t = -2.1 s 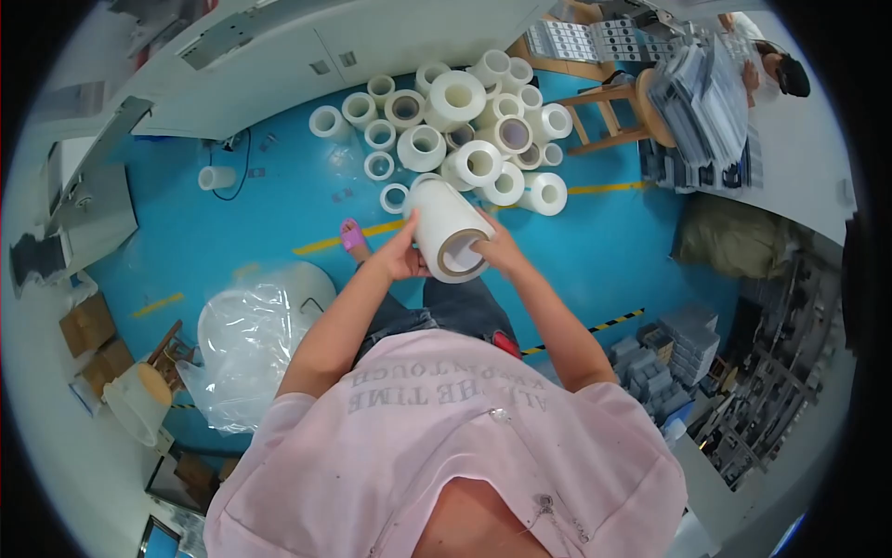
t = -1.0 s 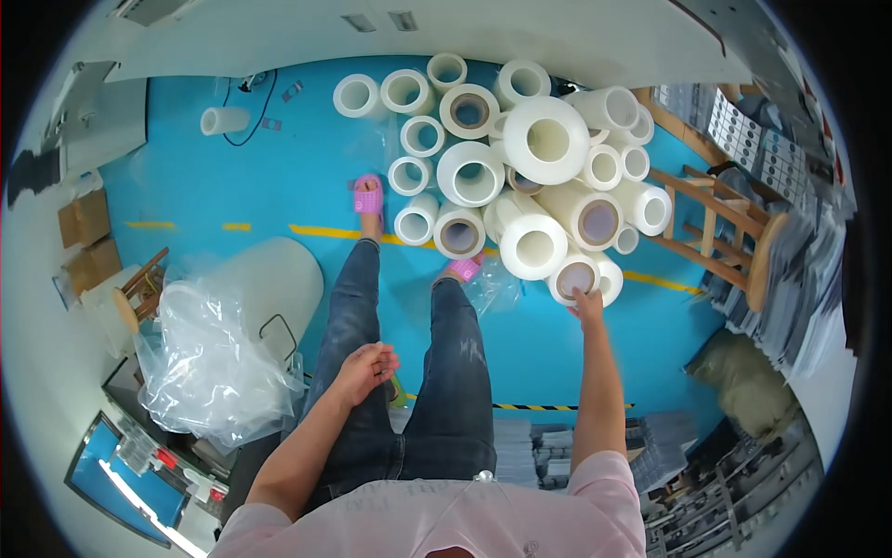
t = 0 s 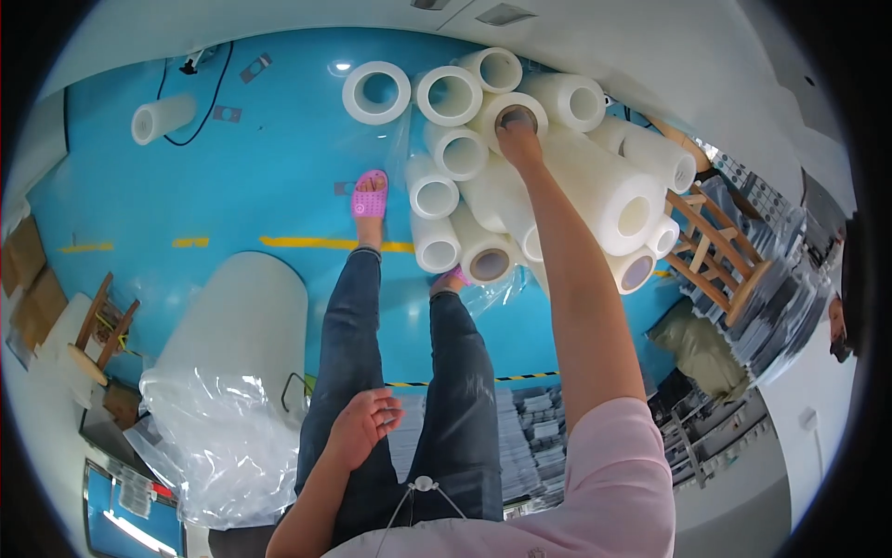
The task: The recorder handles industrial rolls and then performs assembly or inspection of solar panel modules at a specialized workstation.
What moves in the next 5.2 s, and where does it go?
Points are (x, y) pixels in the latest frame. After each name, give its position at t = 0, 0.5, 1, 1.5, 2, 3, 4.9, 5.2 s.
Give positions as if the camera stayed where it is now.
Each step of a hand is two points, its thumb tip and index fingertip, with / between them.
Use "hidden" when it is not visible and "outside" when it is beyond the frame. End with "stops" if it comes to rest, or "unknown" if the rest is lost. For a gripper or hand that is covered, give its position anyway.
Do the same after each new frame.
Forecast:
thick white film roll with cardboard core: (511, 123) (510, 126) (516, 127) (520, 122) (503, 120) (522, 121) (453, 456) (375, 440)
left hand: (366, 395)/(387, 394) (351, 397)/(376, 396) (356, 395)/(383, 393) (371, 393)/(393, 391) (366, 398)/(390, 395) (370, 396)/(393, 391) (386, 450)/(398, 409) (303, 432)/(335, 402)
right hand: (490, 128)/(504, 135) (470, 113)/(493, 120) (482, 117)/(503, 127) (492, 122)/(513, 129) (480, 119)/(496, 119) (545, 121)/(558, 108) (498, 421)/(490, 401) (448, 405)/(445, 388)

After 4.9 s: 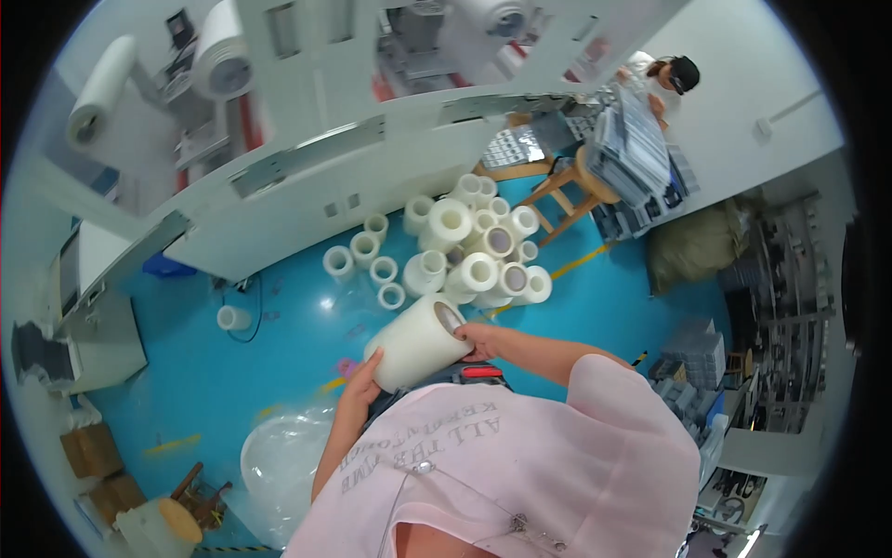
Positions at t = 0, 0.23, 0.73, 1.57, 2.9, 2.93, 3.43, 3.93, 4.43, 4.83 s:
thick white film roll with cardboard core: (417, 343) (380, 354) (329, 336) (243, 335) (269, 345) (270, 343) (265, 322) stops
left hand: (377, 348)/(385, 346) (339, 368)/(356, 360) (298, 359)/(315, 346) (226, 361)/(237, 360) (192, 407)/(182, 381) (191, 408)/(181, 381) (198, 407)/(187, 382) (214, 415)/(201, 391) stops
right hand: (450, 334)/(447, 337) (415, 340)/(416, 342) (353, 303)/(359, 310) (255, 319)/(262, 327) (273, 341)/(275, 334) (271, 339)/(272, 331) (262, 350)/(267, 336) (285, 394)/(287, 388) (285, 393)/(287, 391) (310, 439)/(319, 439)

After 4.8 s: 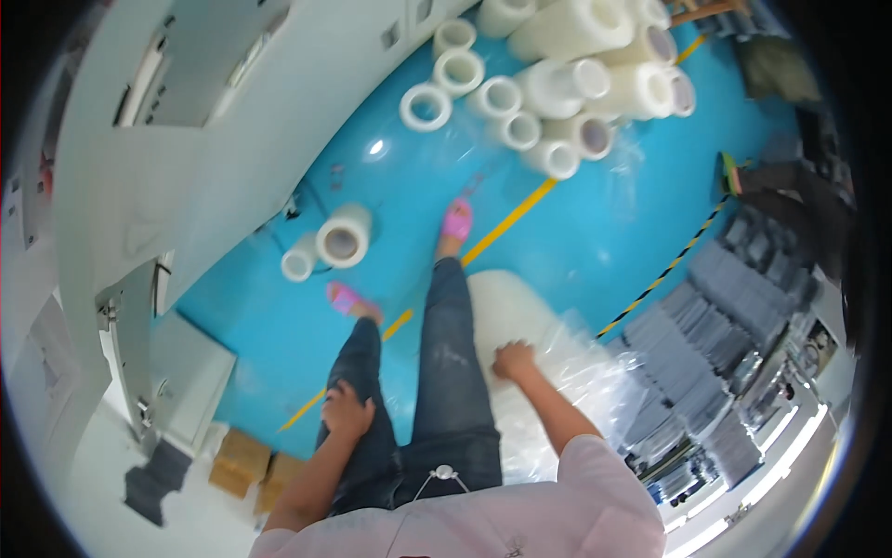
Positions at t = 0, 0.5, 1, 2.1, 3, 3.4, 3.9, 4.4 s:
left hand: (366, 402)/(335, 381) (379, 378)/(350, 365) (408, 356)/(377, 335) (385, 386)/(358, 361) (359, 375)/(339, 344) (359, 360)/(338, 332) (380, 320)/(356, 307) (468, 274)/(442, 253)
right hand: (489, 364)/(494, 354) (481, 351)/(484, 346) (524, 291)/(523, 289) (371, 260)/(374, 249) (349, 278)/(360, 250) (361, 265)/(366, 251) (468, 244)/(469, 242) (532, 175)/(530, 179)

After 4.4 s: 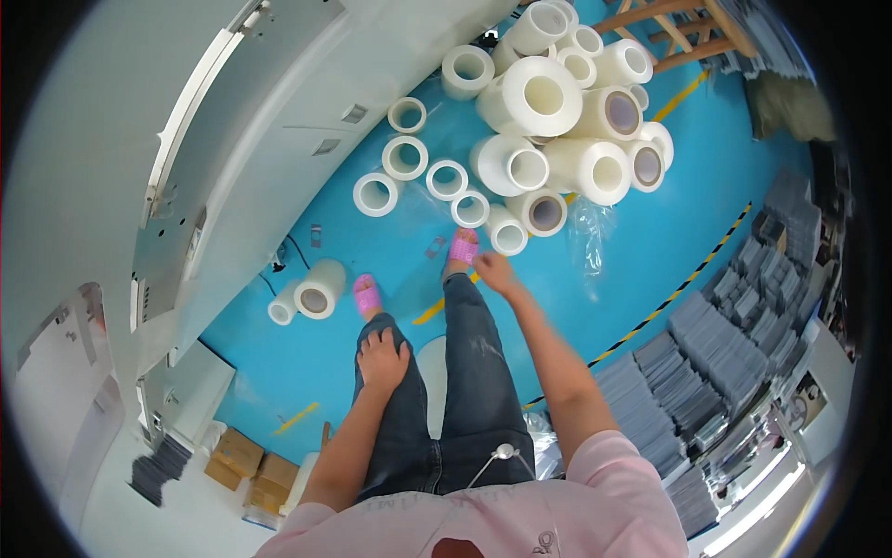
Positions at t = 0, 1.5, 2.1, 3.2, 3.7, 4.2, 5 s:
large cream film roll with white core: (532, 98) (455, 119) (470, 132) (445, 127) stops
thin white film roll: (538, 27) (538, 27) (538, 27) (540, 35) (515, 37) stops
left hand: (396, 351)/(377, 332) (391, 330)/(380, 305) (394, 323)/(384, 298) (384, 312)/(376, 287) (397, 303)/(388, 279) (475, 321)/(463, 299) (642, 360)/(644, 353)
right hand: (465, 262)/(467, 262) (458, 138)/(490, 130) (459, 144)/(482, 155) (534, 47)/(537, 46) (506, 101)/(499, 101) (529, 267)/(525, 268) (571, 299)/(566, 299)

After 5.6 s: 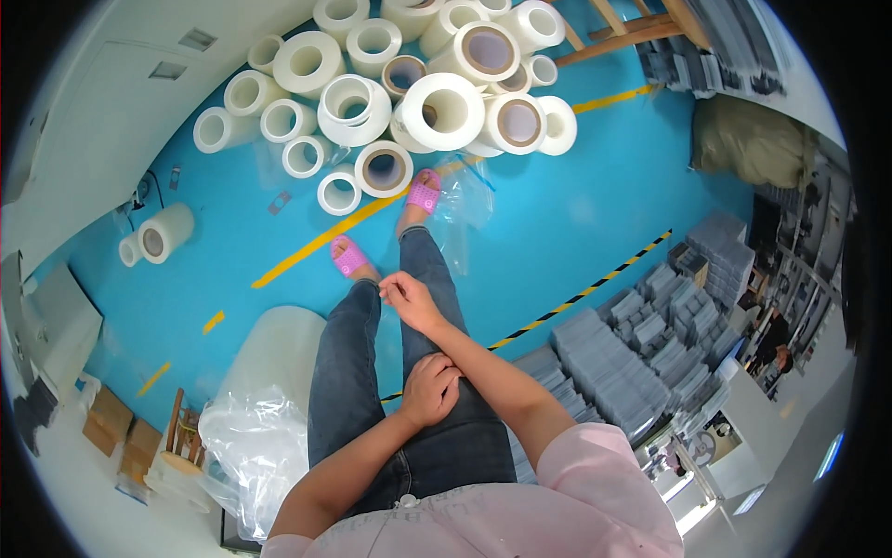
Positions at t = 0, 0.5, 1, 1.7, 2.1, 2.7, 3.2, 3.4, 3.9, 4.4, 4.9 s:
white film roll with labeled cardboard core: (513, 123) (513, 123) (522, 138) (553, 236) (526, 239) (498, 260) (493, 259) (500, 259) (491, 259) (461, 240) (512, 161)
left hand: (456, 379)/(461, 373) (480, 375)/(488, 361) (494, 360)/(502, 348) (464, 206)/(489, 218) (498, 261)/(477, 218) (437, 282)/(439, 222) (438, 279)/(434, 223) (444, 278)/(440, 223) (446, 260)/(437, 221) (402, 257)/(432, 264) (503, 350)/(505, 338)
right hand: (389, 286)/(383, 285) (506, 144)/(514, 161) (521, 158)/(539, 136) (563, 259)/(552, 234) (531, 248)/(515, 228) (518, 225)/(510, 205) (521, 225)/(506, 206) (523, 226)/(510, 208) (516, 236)/(510, 216) (497, 261)/(491, 244) (510, 182)/(516, 182)

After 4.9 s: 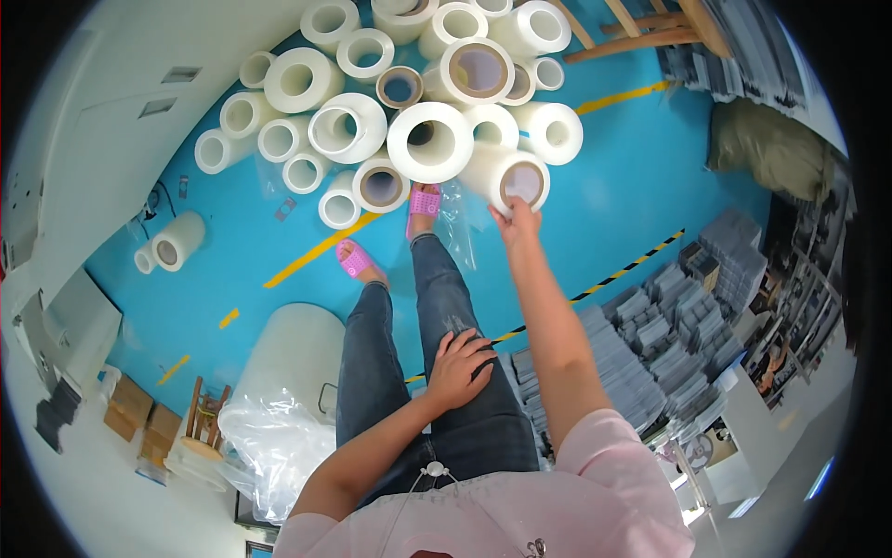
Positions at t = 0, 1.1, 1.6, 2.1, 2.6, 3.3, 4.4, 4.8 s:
white film roll with labeled cardboard core: (510, 177) (495, 144) stops
cream film roll with cardboard core: (472, 71) (472, 73) (438, 71) (504, 75) (468, 80) hidden hidden (385, 70)
slim white film roll with cardboard core: (399, 88) (399, 88) (399, 88) (399, 88) (399, 88) (421, 84) (429, 75) (447, 91)
left hand: (489, 368)/(492, 356) (499, 347)/(508, 337) (498, 346)/(507, 335) (503, 338)/(512, 326) (513, 332)/(518, 320) (523, 312)/(528, 287) (442, 167)/(394, 155) (392, 153)/(379, 153)
right hand: (509, 197)/(517, 194) (499, 83)/(519, 69) (466, 76)/(473, 61) (543, 92)/(548, 80) (504, 64)/(511, 31) (423, 72)/(423, 68) (468, 51)/(460, 37) (523, 92)/(531, 92)

